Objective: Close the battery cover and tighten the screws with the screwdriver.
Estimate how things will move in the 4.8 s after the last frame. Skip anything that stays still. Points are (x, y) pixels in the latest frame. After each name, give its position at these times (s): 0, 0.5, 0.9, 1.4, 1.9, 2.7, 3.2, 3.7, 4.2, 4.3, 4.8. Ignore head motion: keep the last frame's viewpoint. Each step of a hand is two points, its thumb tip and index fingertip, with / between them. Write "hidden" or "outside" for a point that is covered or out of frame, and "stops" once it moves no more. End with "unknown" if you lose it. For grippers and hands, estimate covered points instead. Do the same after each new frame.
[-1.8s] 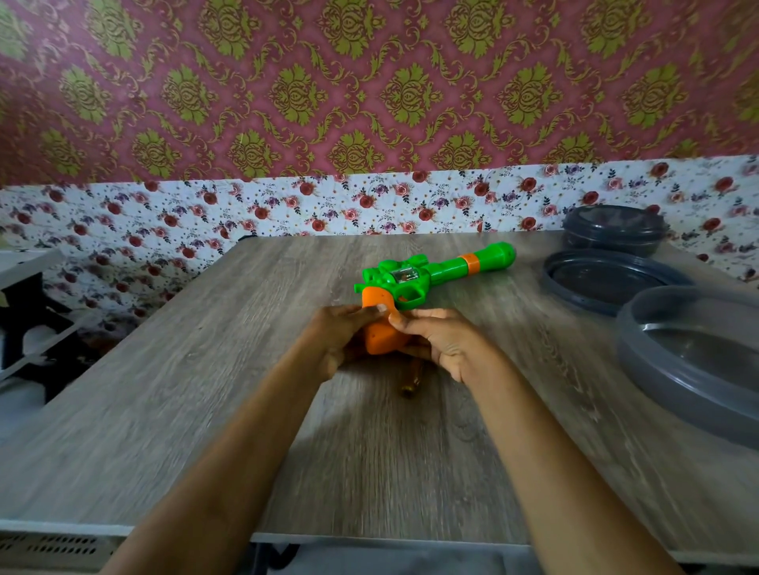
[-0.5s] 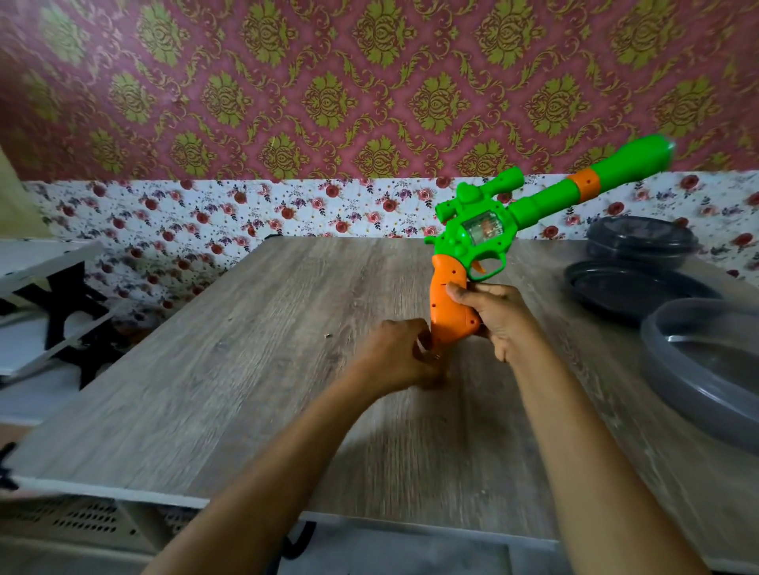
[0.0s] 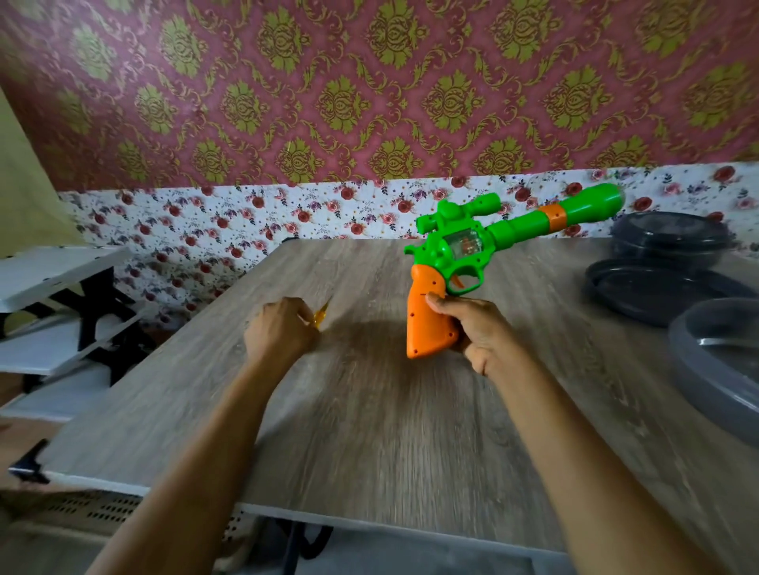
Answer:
green and orange toy gun: (470, 245) (482, 249) (488, 254) (478, 252) (477, 253) (475, 259) (475, 261) (480, 275) stops
yellow screwdriver: (319, 317) hidden hidden hidden hidden hidden (318, 327) (324, 317) (351, 283) (369, 267) (386, 281)
left hand: (310, 327)/(313, 317) (341, 324)/(345, 324) (342, 321)/(343, 330) (341, 319)/(344, 326) (362, 332)/(364, 328) (414, 314)/(392, 295) (419, 314)/(397, 306) (322, 323)/(313, 311) (343, 266)/(336, 252) (355, 252)/(347, 241) (371, 251)/(364, 247)
right hand: (419, 299)/(421, 292) (433, 309)/(433, 297) (434, 310)/(435, 300) (428, 309)/(431, 299) (423, 311)/(424, 303) (418, 309)/(423, 306) (422, 311)/(427, 305) (432, 310)/(436, 300) (432, 312)/(435, 301) (431, 314)/(433, 304) (432, 320)/(435, 312)

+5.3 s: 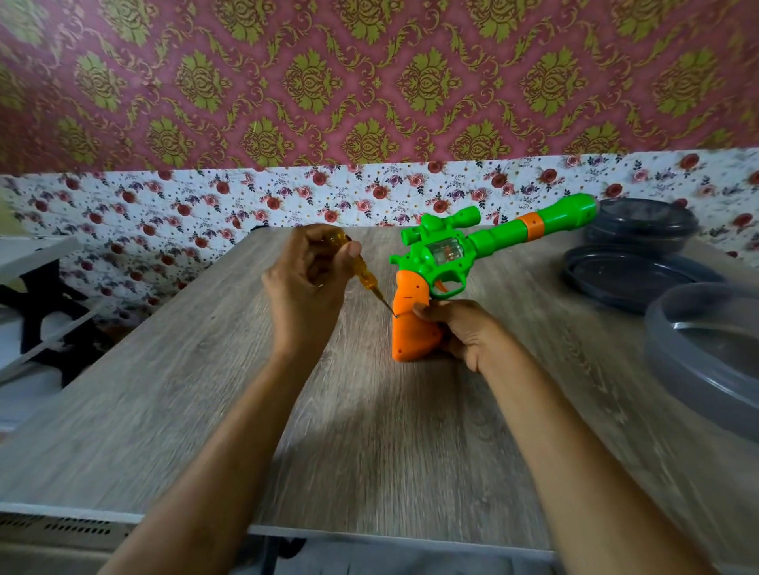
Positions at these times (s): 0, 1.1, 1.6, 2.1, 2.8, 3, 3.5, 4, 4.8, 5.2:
yellow screwdriver: (365, 275) (369, 276) (377, 279) (380, 282) (376, 278) (377, 277) (383, 278) (376, 277) (379, 282) (384, 278)
left hand: (354, 239)/(341, 233) (364, 242)/(350, 232) (369, 247)/(364, 221) (388, 255)/(378, 232) (363, 252)/(359, 225) (388, 253)/(370, 234) (376, 251)/(372, 227) (364, 251)/(369, 220) (378, 251)/(372, 232) (377, 254)/(376, 225)

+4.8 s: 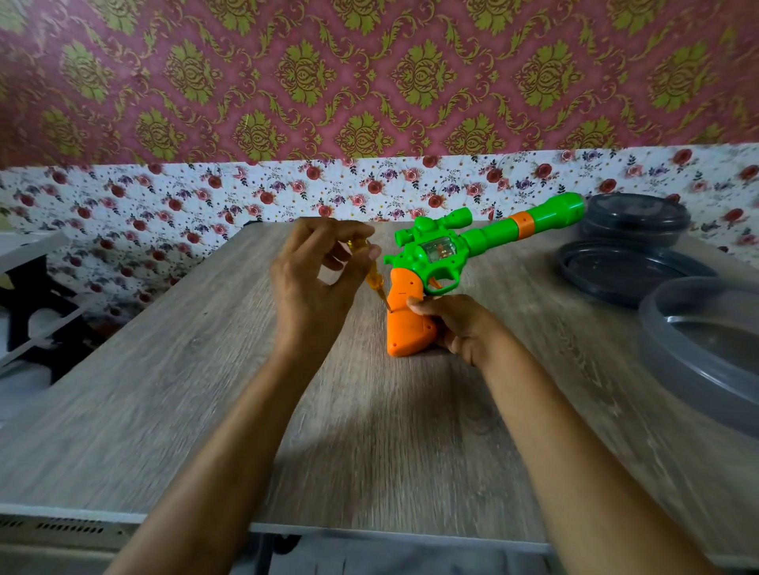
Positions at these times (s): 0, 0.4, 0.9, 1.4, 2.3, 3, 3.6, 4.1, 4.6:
left hand: (372, 245)/(367, 225) (371, 248)/(371, 218) (370, 245)/(362, 233) (360, 248)/(353, 231) (355, 243)/(354, 208) (357, 244)/(362, 214) (374, 247)/(380, 212) (357, 242)/(371, 218) (356, 242)/(365, 215)

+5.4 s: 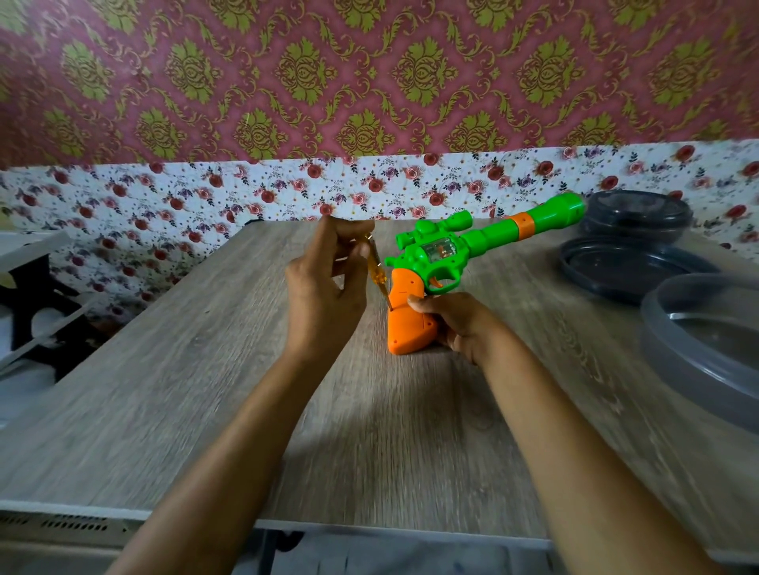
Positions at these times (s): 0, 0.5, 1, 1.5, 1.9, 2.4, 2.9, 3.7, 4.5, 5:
yellow screwdriver: (378, 272) (387, 284) (393, 273) (371, 273) (384, 274) (382, 271) (376, 267) (374, 260) (343, 241) (361, 295)
left hand: (359, 243)/(366, 226) (390, 248)/(375, 242) (394, 241)/(386, 219) (371, 239)/(355, 228) (377, 242)/(377, 219) (371, 243)/(370, 213) (370, 255)/(365, 214) (391, 250)/(372, 214) (333, 237)/(319, 212) (392, 299)/(369, 296)

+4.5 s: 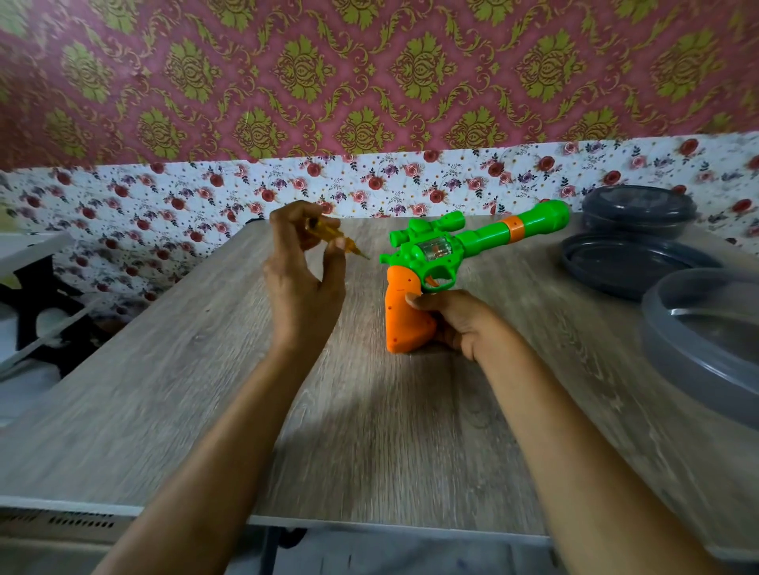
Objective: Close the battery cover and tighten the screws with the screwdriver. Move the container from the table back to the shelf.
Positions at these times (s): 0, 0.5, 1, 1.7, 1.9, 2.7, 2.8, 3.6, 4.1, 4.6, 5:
green and orange toy gun: (441, 249) (445, 256) (422, 264) (375, 268) (334, 269) (307, 271) stops
yellow screwdriver: (339, 238) (359, 293) (349, 285) (333, 299) (285, 304) (385, 276) (447, 281) (575, 273) (500, 151) (471, 290) (507, 247)
dark round container lid: (638, 264) (638, 264) (638, 264) (638, 264) (638, 264) (638, 264) (638, 264) (603, 252) (565, 177) (588, 276) (613, 288)
large translucent grey container: (710, 339) (710, 339) (710, 339) (710, 339) (710, 339) (710, 339) (710, 339) outside (735, 323) (700, 356) (727, 359)
left hand: (329, 235)/(315, 210) (390, 296)/(367, 294) (368, 290)/(372, 270) (355, 311)/(347, 282) (313, 315)/(304, 288) (398, 282)/(379, 302) (462, 281)/(444, 303) (582, 281)/(575, 278) (534, 152)/(528, 156) (499, 255)/(500, 260) (544, 259)/(524, 271)
right hand: (401, 302)/(400, 296) (396, 302)/(397, 297) (414, 289)/(411, 293) (372, 284)/(382, 251) (328, 288)/(338, 254) (507, 294)/(501, 269) (601, 297)/(591, 269) outside (699, 303)/(757, 280) (744, 279)/(753, 287) (748, 282)/(717, 304)

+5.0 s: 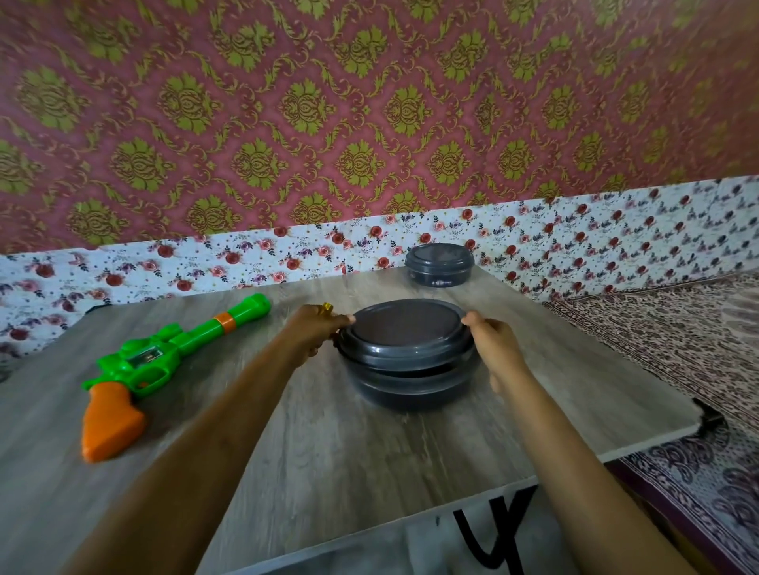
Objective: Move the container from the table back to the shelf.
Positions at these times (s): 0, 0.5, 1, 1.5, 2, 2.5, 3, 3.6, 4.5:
yellow screwdriver: (325, 311) (328, 314) (308, 358) (313, 354) (311, 362) (317, 349) (303, 347) (284, 294) (294, 299)
dark round container lid: (406, 330) (409, 333) (410, 334) (408, 336) (407, 335) (409, 335) (380, 314) (350, 284) (335, 277)
large translucent grey container: (410, 377) (413, 379) (414, 380) (412, 379) (412, 379) (416, 378) (394, 363) (365, 363) (328, 374)
left hand: (353, 316)/(341, 327) (357, 323)/(347, 331) (355, 327)/(343, 341) (355, 328)/(343, 341) (352, 323)/(342, 336) (355, 320)/(340, 344) (335, 309)/(333, 320) (311, 265)/(307, 272) (305, 267)/(299, 281)
right hand: (467, 315)/(462, 331) (458, 320)/(464, 328) (453, 327)/(469, 334) (460, 325)/(463, 337) (451, 327)/(461, 331) (456, 320)/(463, 334) (416, 298)/(423, 304) (383, 257)/(388, 269) (437, 255)/(447, 278)

